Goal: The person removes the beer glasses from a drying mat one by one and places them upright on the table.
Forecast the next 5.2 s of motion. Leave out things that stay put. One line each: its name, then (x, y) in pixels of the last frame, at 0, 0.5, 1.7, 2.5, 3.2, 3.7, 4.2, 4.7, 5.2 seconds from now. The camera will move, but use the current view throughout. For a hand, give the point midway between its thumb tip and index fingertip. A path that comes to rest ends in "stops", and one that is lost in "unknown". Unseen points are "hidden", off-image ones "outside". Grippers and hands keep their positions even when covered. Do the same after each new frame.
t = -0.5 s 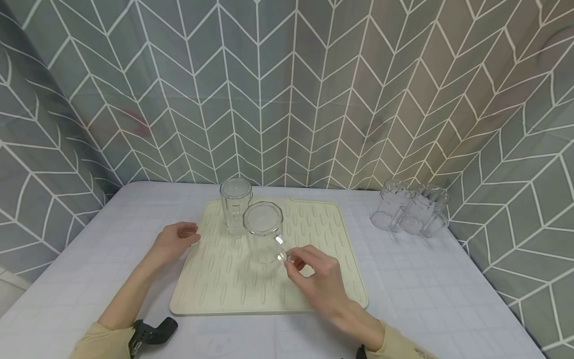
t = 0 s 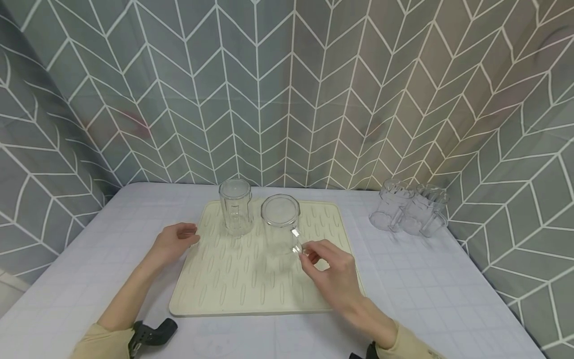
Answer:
clear glass beer mug: (282, 225) (295, 217) (299, 215) (298, 217) (297, 218) (295, 221) (292, 222) (291, 225) (288, 226)
left hand: (190, 233) (191, 233) (191, 233) (201, 224) (240, 229) (255, 231) (267, 227) (276, 225) (277, 224)
right hand: (301, 256) (314, 250) (322, 249) (321, 250) (320, 251) (317, 253) (314, 256) stops

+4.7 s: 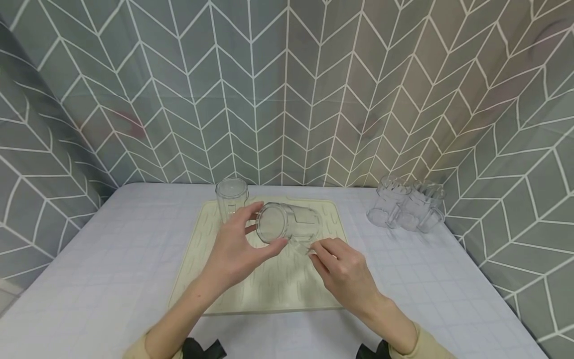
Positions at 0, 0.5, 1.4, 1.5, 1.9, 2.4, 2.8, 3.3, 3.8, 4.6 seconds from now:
clear glass beer mug: (288, 223) (285, 224) (283, 220) (283, 220) (283, 219) (282, 216) (281, 214) (283, 213) (288, 214) (294, 213)
left hand: (272, 224) (273, 223) (267, 222) (266, 221) (265, 221) (262, 219) (261, 218) (263, 218) (268, 222) (274, 230)
right hand: (309, 255) (308, 254) (307, 249) (307, 249) (310, 247) (316, 241) (315, 242) (308, 245) (312, 242) (318, 239)

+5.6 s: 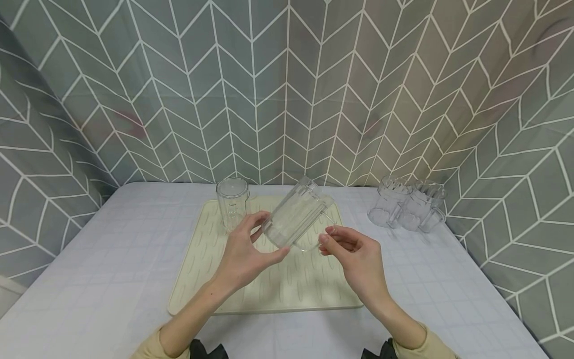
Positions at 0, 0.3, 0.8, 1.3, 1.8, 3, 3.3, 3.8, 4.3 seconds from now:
clear glass beer mug: (297, 214) (298, 214) (299, 215) (303, 214) (305, 213) (323, 212) (331, 213) (346, 215) (370, 216)
left hand: (277, 234) (279, 236) (280, 237) (280, 237) (265, 232) (186, 233) (189, 235) unknown
right hand: (322, 237) (323, 238) (322, 240) (322, 241) (323, 239) (338, 238) (346, 238) (361, 241) (385, 241)

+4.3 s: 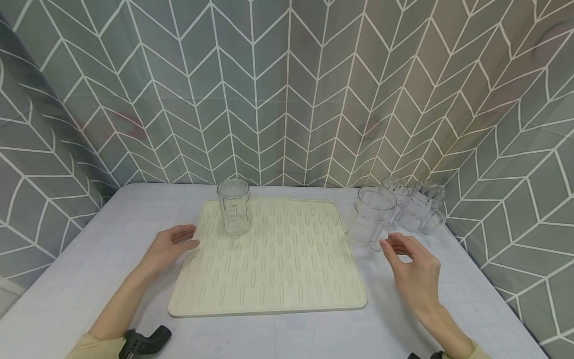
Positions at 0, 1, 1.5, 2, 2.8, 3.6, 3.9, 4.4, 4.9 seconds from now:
clear glass beer mug: (370, 217) (400, 222) (410, 229) (427, 234) (441, 240) (451, 245) stops
right hand: (386, 243) (417, 248) (429, 254) (448, 259) (463, 262) (473, 266) (474, 267) (474, 267) (488, 264)

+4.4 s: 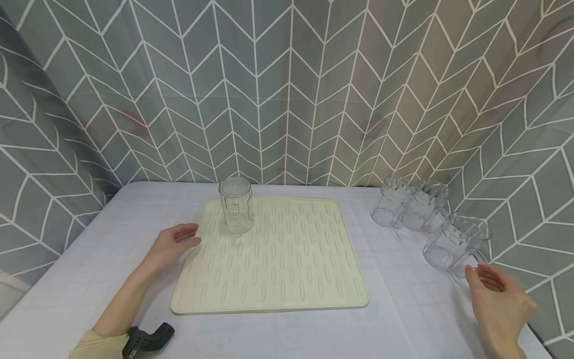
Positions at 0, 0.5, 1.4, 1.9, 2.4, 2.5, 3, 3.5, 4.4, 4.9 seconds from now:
right hand: (478, 267) (492, 263) (462, 259) (407, 246) (363, 241) (355, 239) (319, 236) (279, 236) (235, 231) (231, 227)

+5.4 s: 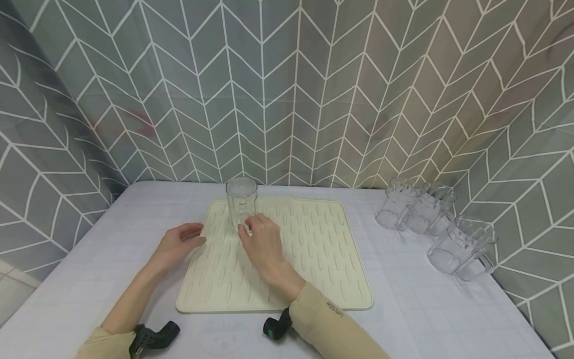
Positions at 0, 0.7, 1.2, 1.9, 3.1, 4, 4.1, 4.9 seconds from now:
clear glass beer mug: (242, 203) (245, 204) (245, 204) (245, 204) (257, 202) (271, 201) (273, 201) (283, 207)
right hand: (238, 227) (242, 226) (245, 225) (246, 226) (260, 224) (278, 227) (280, 227) (297, 235)

